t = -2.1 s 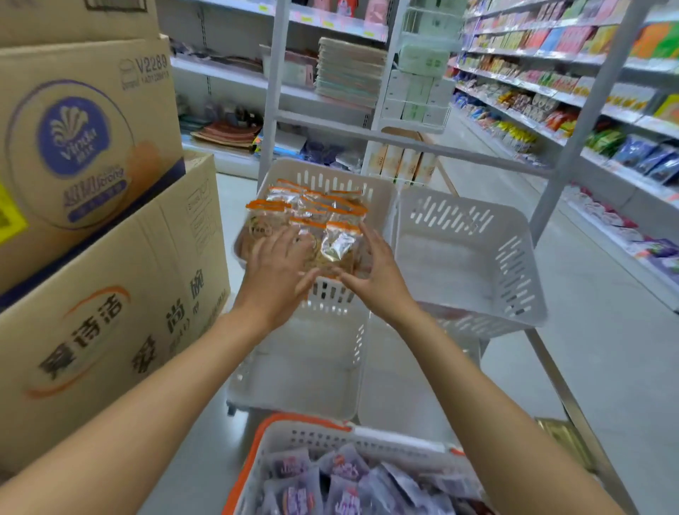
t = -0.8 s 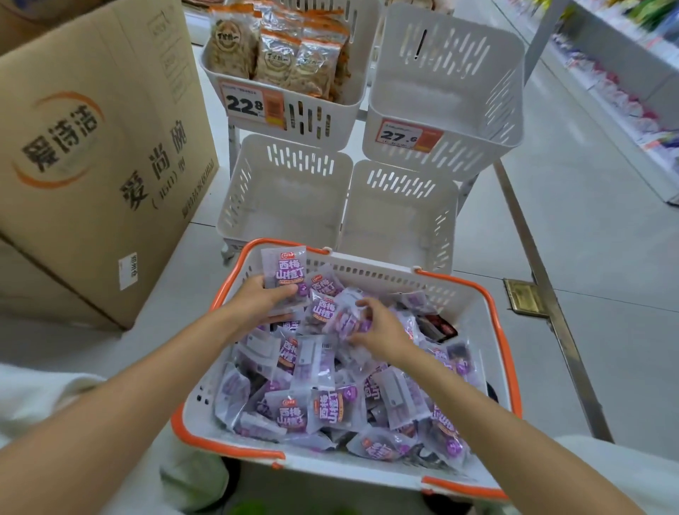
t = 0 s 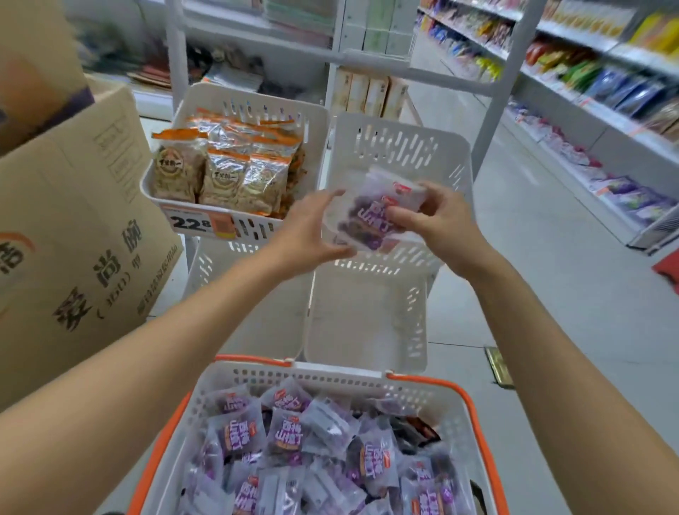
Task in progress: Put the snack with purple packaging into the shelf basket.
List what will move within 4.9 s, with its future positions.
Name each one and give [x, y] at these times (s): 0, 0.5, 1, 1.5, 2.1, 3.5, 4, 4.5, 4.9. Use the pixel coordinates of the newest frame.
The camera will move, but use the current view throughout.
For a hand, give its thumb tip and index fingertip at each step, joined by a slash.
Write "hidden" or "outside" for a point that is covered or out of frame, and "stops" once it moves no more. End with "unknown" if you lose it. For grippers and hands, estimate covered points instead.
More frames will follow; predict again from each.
bunch of purple snack packets: [377, 210] [351, 232] [345, 229] stops
bunch of purple snack packets: hidden hidden hidden hidden [248, 424] [305, 391] [388, 184] [344, 216] [348, 217]
left hand: [360, 257]/[345, 194] [352, 247]/[327, 172] [338, 245]/[327, 190] [285, 397]/[276, 370] [257, 420]/[263, 414] [309, 425]/[309, 375] [353, 240]/[319, 165] [350, 240]/[322, 176] [315, 370]/[305, 327]
right hand: [387, 217]/[389, 199] [353, 232]/[346, 224] [366, 235]/[360, 223] [336, 429]/[335, 411] outside/[312, 470] [298, 407]/[309, 345] [386, 192]/[398, 166] [355, 211]/[360, 186] [363, 417]/[358, 391]

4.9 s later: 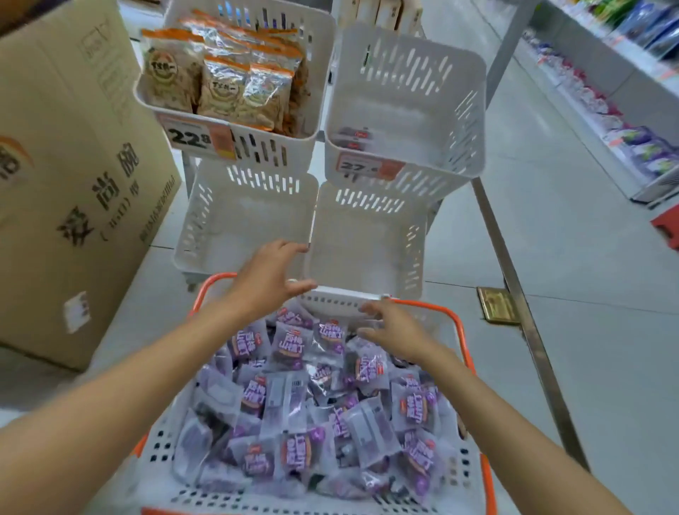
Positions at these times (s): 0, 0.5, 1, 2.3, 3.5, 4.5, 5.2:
bunch of purple snack packets: hidden [352, 359] [331, 331] [339, 249] [352, 125] stops
left hand: [316, 286]/[307, 248] [356, 374]/[357, 310] [322, 325]/[318, 310] [345, 262]/[343, 234] [362, 152]/[333, 80] [322, 356]/[319, 334] [364, 364]/[353, 350]
right hand: [360, 332]/[356, 311] [357, 357]/[353, 322] [360, 348]/[358, 330] [338, 235]/[340, 195] [351, 134]/[363, 98] [378, 364]/[381, 328] [384, 351]/[395, 328]

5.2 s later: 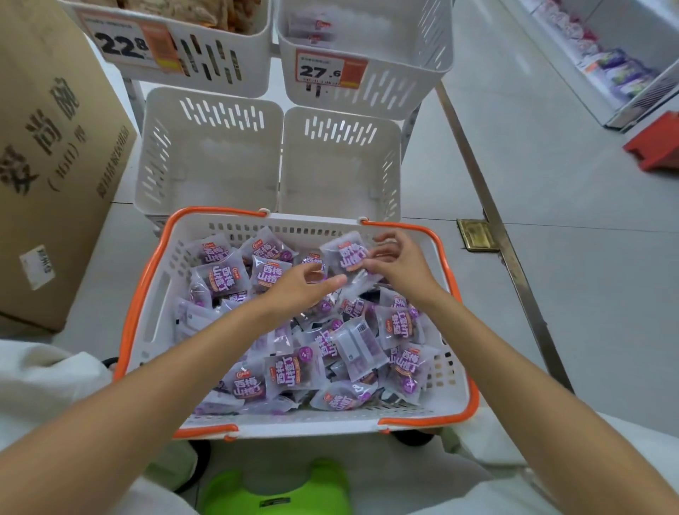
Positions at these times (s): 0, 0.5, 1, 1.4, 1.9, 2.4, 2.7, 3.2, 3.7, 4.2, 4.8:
bunch of purple snack packets: [314, 270] [304, 256] [316, 133] outside [309, 9] [311, 1] stops
bunch of purple snack packets: hidden hidden hidden hidden hidden [268, 269] [268, 269] [253, 232] [217, 220] [315, 26] outside
left hand: [343, 277]/[332, 271] [328, 267]/[324, 264] [325, 171]/[311, 118] [332, 51]/outside [323, 65]/outside [286, 131]/[272, 80] [255, 239]/[248, 207] [258, 243]/[255, 242] [223, 210]/[228, 227] [317, 85]/outside [321, 54]/outside
right hand: [363, 266]/[372, 244] [373, 279]/[381, 266] [315, 141]/[312, 99] outside [305, 10]/outside [330, 126]/[318, 110] [314, 272]/[324, 259] [283, 258]/[277, 237] [287, 248]/[286, 233] [316, 51]/[324, 11] outside

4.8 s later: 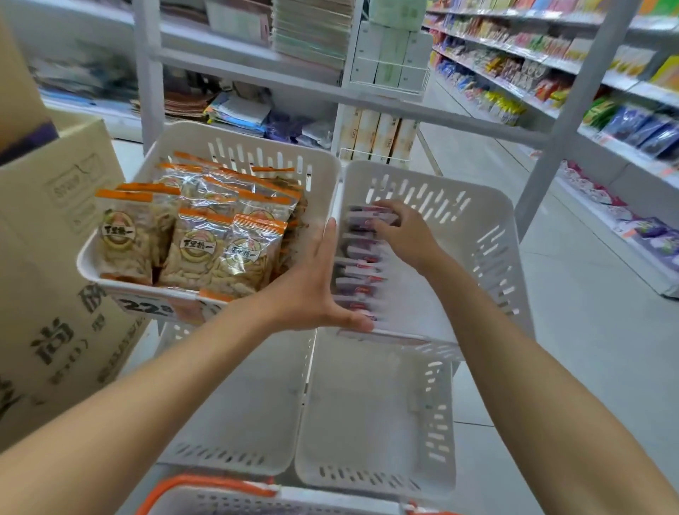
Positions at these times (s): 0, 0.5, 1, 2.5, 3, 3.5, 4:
bunch of purple snack packets: hidden outside outside outside [389, 415] [406, 320] [406, 327]
left hand: [373, 326]/[334, 217] [359, 350]/[334, 271] outside outside [390, 468]/[396, 393] [398, 338]/[373, 267] [386, 391]/[374, 344]
right hand: [368, 221]/[371, 206] [388, 337]/[386, 297] outside outside [391, 428]/[392, 376] [422, 325]/[411, 316] [419, 366]/[419, 348]

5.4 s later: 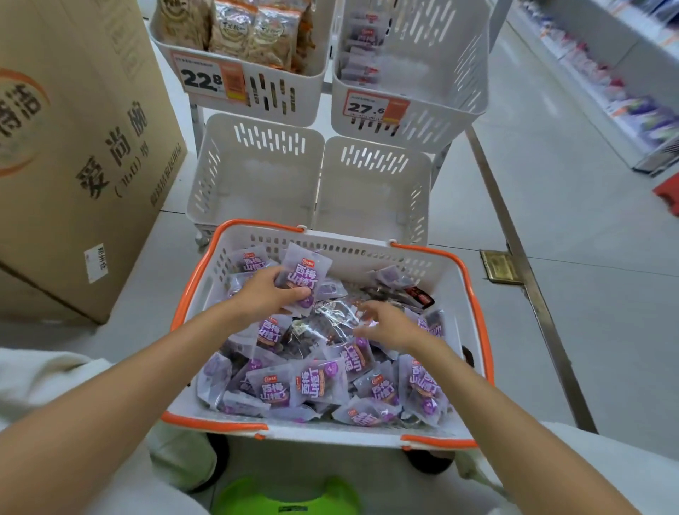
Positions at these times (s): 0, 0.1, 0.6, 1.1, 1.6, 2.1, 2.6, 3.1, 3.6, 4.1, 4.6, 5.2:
bunch of purple snack packets: [303, 274] [302, 275] [329, 267] [363, 180] [442, 48] [395, 88] [389, 86] stops
bunch of purple snack packets: hidden hidden hidden hidden hidden hidden [261, 269] [258, 283] [308, 284] [289, 257] [330, 257] [409, 84]
left hand: [308, 292]/[307, 289] [308, 289]/[308, 286] [336, 283]/[329, 274] [368, 216]/[360, 185] [382, 101]/[367, 43] [375, 110]/[362, 48] [321, 206]/[311, 175] [279, 300]/[273, 271] [306, 302]/[295, 296] [287, 279]/[287, 252] [330, 254]/[329, 256] [391, 140]/[370, 40]
right hand: [352, 332]/[357, 308] [352, 362]/[354, 330] [348, 279]/[358, 275] [357, 193]/[360, 162] [440, 56]/[448, 32] [390, 91]/[395, 81] [355, 207]/[352, 191] [324, 375]/[320, 346] [330, 294]/[333, 273] [343, 290]/[338, 276] [338, 260]/[340, 241] [415, 94]/[423, 62]

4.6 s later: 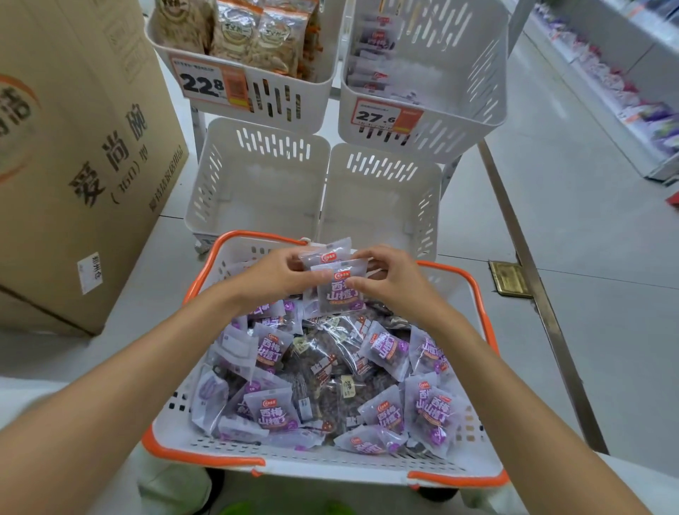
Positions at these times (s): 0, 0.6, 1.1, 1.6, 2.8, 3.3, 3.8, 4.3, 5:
bunch of purple snack packets: [335, 277] [425, 96] [407, 73] [408, 68] stops
bunch of purple snack packets: hidden hidden hidden hidden [336, 326] [385, 209] [464, 6] [408, 43] [407, 48]
left hand: [335, 275]/[335, 274] [404, 154]/[384, 45] [387, 119]/[374, 41] [380, 120]/[377, 73] [336, 348]/[347, 323] [390, 250]/[379, 207] [401, 93]/[384, 21] [401, 74]/[380, 22] [398, 80]/[378, 25]
right hand: [344, 281]/[346, 260] [432, 105]/[442, 70] [407, 85]/[411, 67] [419, 88]/[424, 63] [385, 396]/[389, 392] [383, 225]/[380, 192] [467, 12]/outside [405, 56]/[418, 33] [394, 57]/[422, 37]

